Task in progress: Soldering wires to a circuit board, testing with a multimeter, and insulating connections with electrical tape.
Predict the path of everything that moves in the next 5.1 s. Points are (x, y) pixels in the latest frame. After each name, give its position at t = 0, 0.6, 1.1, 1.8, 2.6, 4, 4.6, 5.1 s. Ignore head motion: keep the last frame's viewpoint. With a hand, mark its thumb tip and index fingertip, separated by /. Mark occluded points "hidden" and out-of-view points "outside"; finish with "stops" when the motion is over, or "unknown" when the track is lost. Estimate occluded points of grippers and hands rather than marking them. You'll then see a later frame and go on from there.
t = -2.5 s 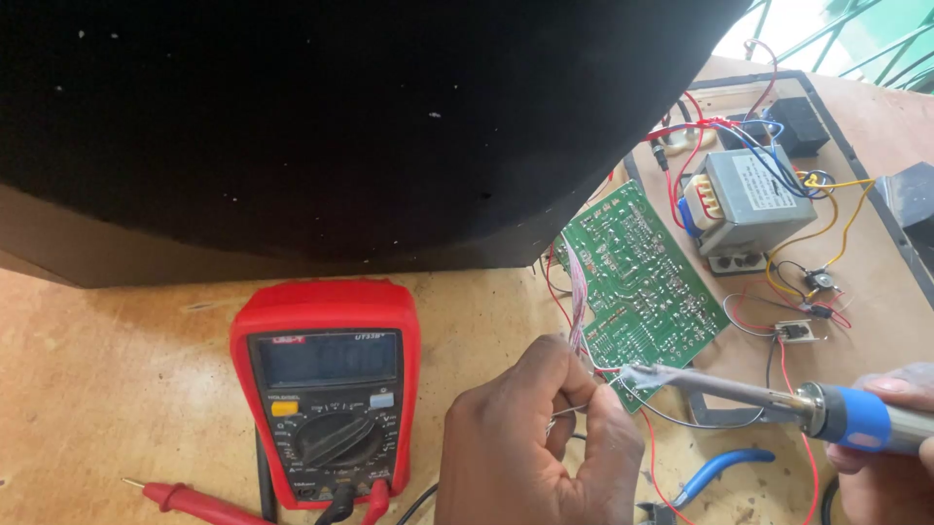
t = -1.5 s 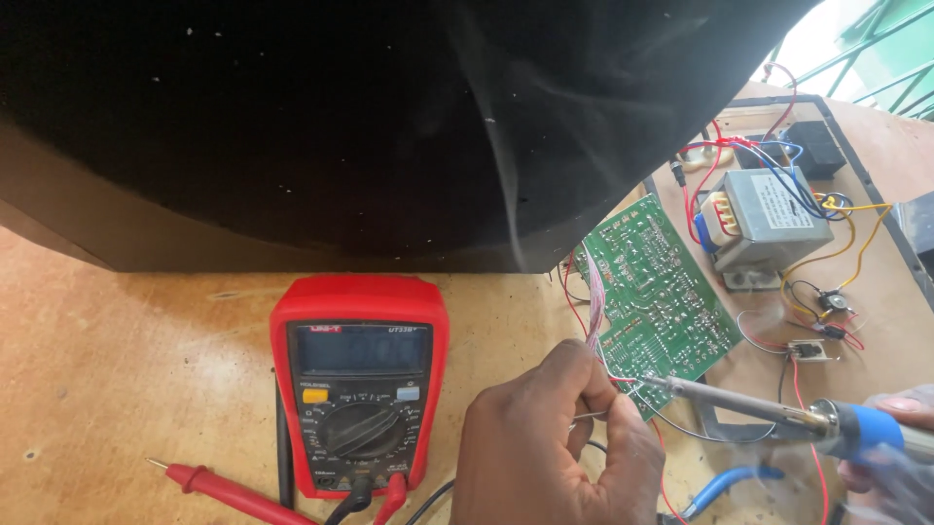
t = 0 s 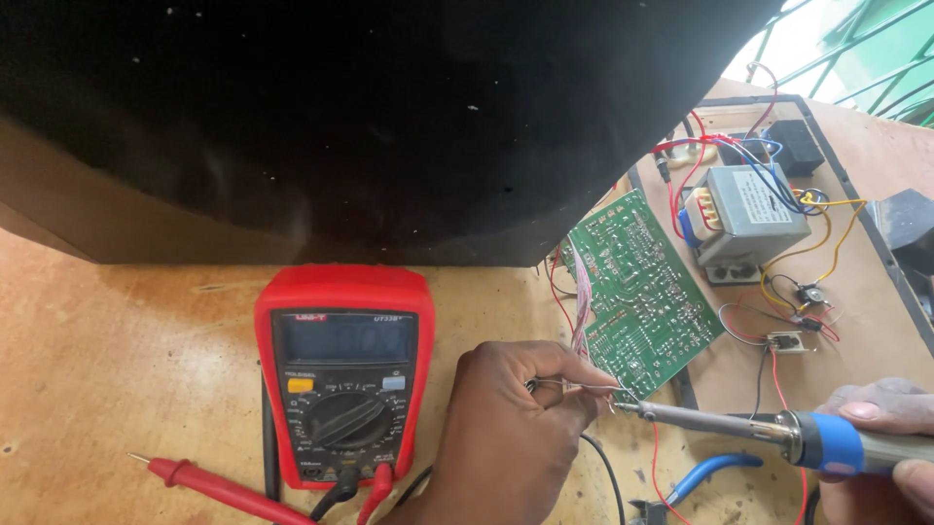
blue and grey soldering iron: (823, 442) (803, 440) (806, 437) (797, 430) (791, 436) (819, 453) outside outside
piece of solder wire: (581, 386) (577, 384) (574, 384) (573, 384) (571, 383) (574, 379) (644, 416) (781, 416)
thin black wire: (754, 403) (756, 400) (753, 396) (757, 394) (757, 393) (757, 400) (716, 422) (716, 422)
left hand: (602, 395)/(620, 389) (592, 396)/(615, 391) (590, 394)/(611, 392) (595, 395)/(610, 396) (593, 393)/(610, 395) (603, 392)/(609, 394) (698, 431)/(716, 373) outside/(915, 422)
right hand: (906, 465)/(862, 420) (893, 467)/(841, 411) (898, 463)/(837, 409) (889, 454)/(824, 400) (888, 470)/(828, 407) (916, 504)/(868, 447) outside outside

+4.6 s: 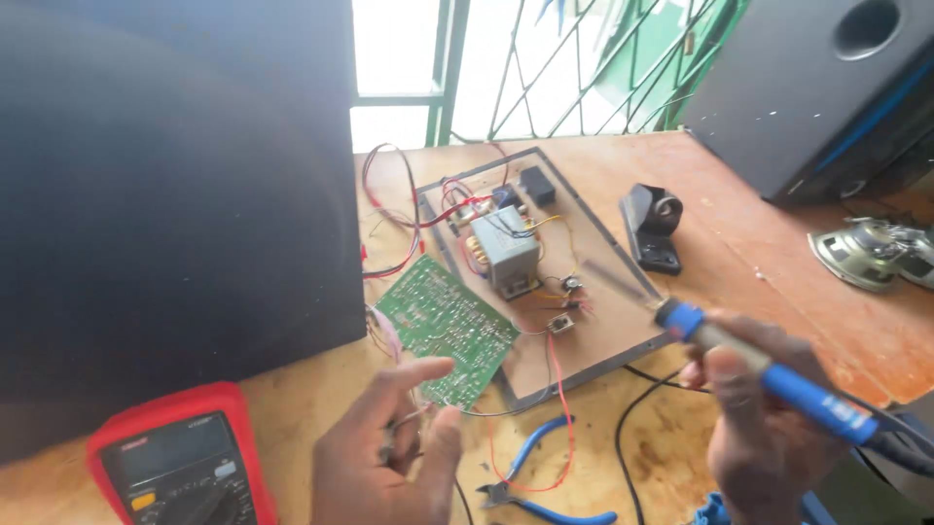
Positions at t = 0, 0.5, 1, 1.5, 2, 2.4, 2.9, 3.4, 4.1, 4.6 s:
blue and grey soldering iron: (708, 338) (725, 234) (687, 224) (672, 235) stops
blue-handled wire cutters: (528, 484) (528, 484) (528, 484) (528, 484) (675, 480) (598, 423) (505, 380) (493, 380) (502, 377) (512, 386)
piece of solder wire: (413, 414) (486, 380) (562, 344) hidden hidden hidden hidden hidden hidden hidden
thin red wire: (559, 483) (559, 483) (559, 483) (559, 483) (559, 483) (559, 483) (558, 501) (551, 492) (539, 477) (522, 475)
left hand: (450, 410)/(457, 367) (545, 361)/(563, 353) (563, 372)/(573, 365) (372, 402)/(376, 356) (414, 430)/(414, 388) (441, 390)/(442, 375) (434, 379)/(440, 360) (444, 386)/(449, 383) (428, 382)/(425, 378) (417, 384)/(435, 354)
right hand: (716, 345)/(715, 315) (729, 231)/(725, 220) (689, 232)/(668, 250) outside/(558, 503) (700, 496)/(688, 488) (639, 451)/(573, 411) (466, 398)/(494, 395) (460, 406)/(484, 393) (467, 405)/(490, 394) (472, 409)/(486, 416)

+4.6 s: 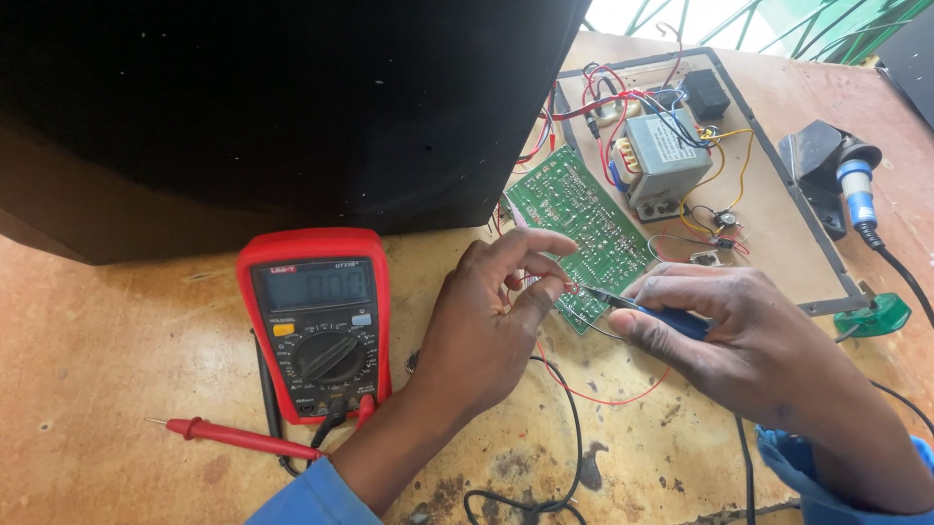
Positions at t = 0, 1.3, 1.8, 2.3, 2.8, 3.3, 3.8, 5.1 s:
left hand: (551, 282)/(577, 254) (557, 293)/(587, 273) (553, 292)/(590, 276) (554, 291)/(589, 273) (555, 291)/(589, 276) stops
right hand: (609, 324)/(613, 335) (608, 323)/(647, 353) (606, 326)/(666, 353) (606, 326)/(676, 351) (607, 329)/(661, 345) (613, 327)/(672, 352) (608, 330)/(673, 358) (608, 331)/(670, 360)

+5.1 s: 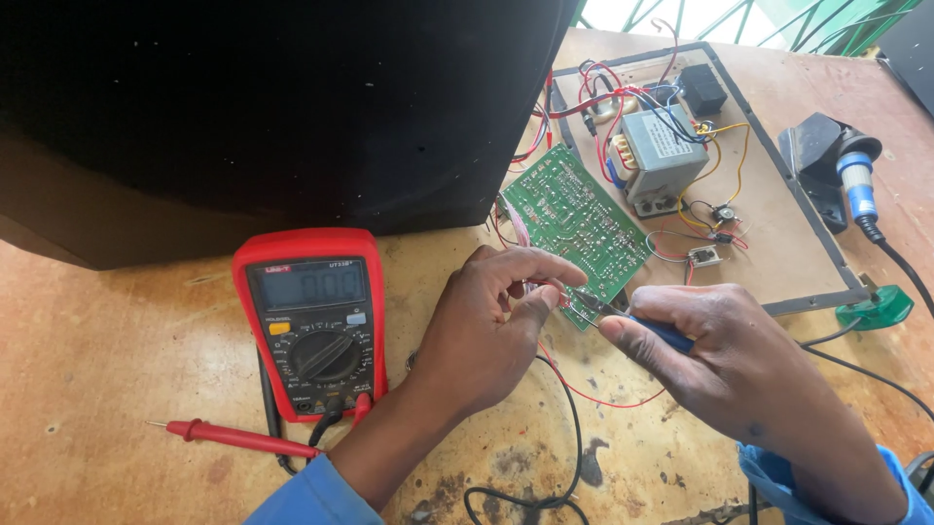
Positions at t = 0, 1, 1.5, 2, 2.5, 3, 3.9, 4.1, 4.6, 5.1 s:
blue-handled wire cutters: (635, 319) (630, 322) (618, 328) (594, 411) (669, 399) (633, 407) stops
thin red wire: (628, 405) (627, 409) (617, 405) (584, 382) (618, 421) (620, 435) stops
left hand: (549, 289)/(583, 279) (551, 291)/(583, 281) (545, 294)/(581, 287) (548, 294)/(570, 279) (542, 291)/(561, 262) (554, 297)/(548, 260) (566, 295)/(573, 296) (561, 298)/(562, 304) (548, 295)/(561, 286) (552, 303)/(561, 295)
right hand: (605, 329)/(668, 357) (602, 331)/(657, 355) (600, 336)/(646, 361) (580, 447)/(625, 439) (645, 421)/(651, 410) (594, 385)/(609, 360) (583, 301)/(581, 315) (579, 306)/(577, 318) (586, 299)/(581, 312) (585, 293)/(579, 308)

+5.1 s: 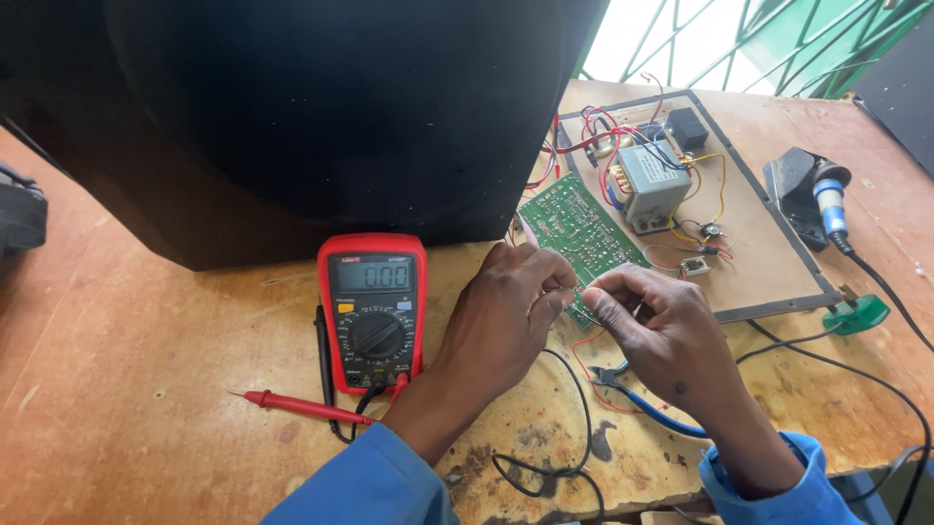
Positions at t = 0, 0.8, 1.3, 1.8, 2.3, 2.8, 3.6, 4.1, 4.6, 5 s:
black and tan tool bag: (17, 211) (17, 211) (17, 211) (17, 211) outside outside outside outside outside outside
left hand: (563, 297)/(570, 290) (550, 288)/(552, 297) (548, 297)/(558, 291) (116, 415)/(91, 343) outside outside outside outside outside outside
right hand: (590, 289)/(586, 303) (577, 309)/(578, 309) (580, 303)/(583, 299) (317, 338)/(342, 360) outside outside outside outside outside outside

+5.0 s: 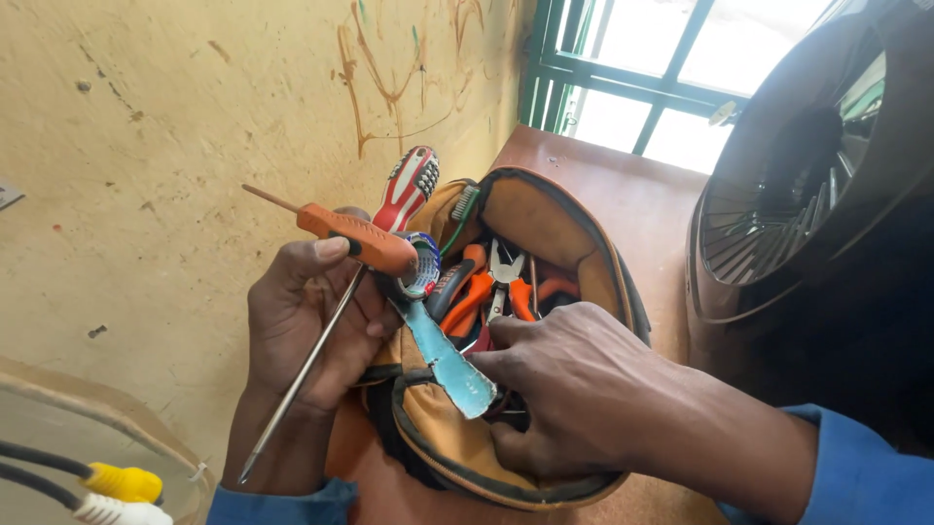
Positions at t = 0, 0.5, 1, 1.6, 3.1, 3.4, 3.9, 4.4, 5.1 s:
black and tan tool bag: (504, 350) (504, 350) (504, 350) (500, 352) (666, 409) stops
bunch of screwdrivers, black tape and teal blade: (385, 245) (397, 242) (518, 344) (518, 344) (518, 344) hidden hidden hidden hidden
red-handled scissors: (480, 344) (533, 259) (601, 218) (520, 266) (586, 281) hidden hidden outside outside
roll of red electrical tape: hidden hidden hidden hidden (473, 221) outside hidden outside outside
left hand: (340, 248)/(372, 232) (355, 247)/(393, 239) (561, 366)/(520, 230) (435, 282)/(439, 282) (446, 187)/(456, 208) unknown
right hand: (500, 431)/(493, 392) (515, 283)/(516, 269) (544, 202)/(545, 231) (492, 269)/(522, 250) (576, 280)/(550, 238) unknown

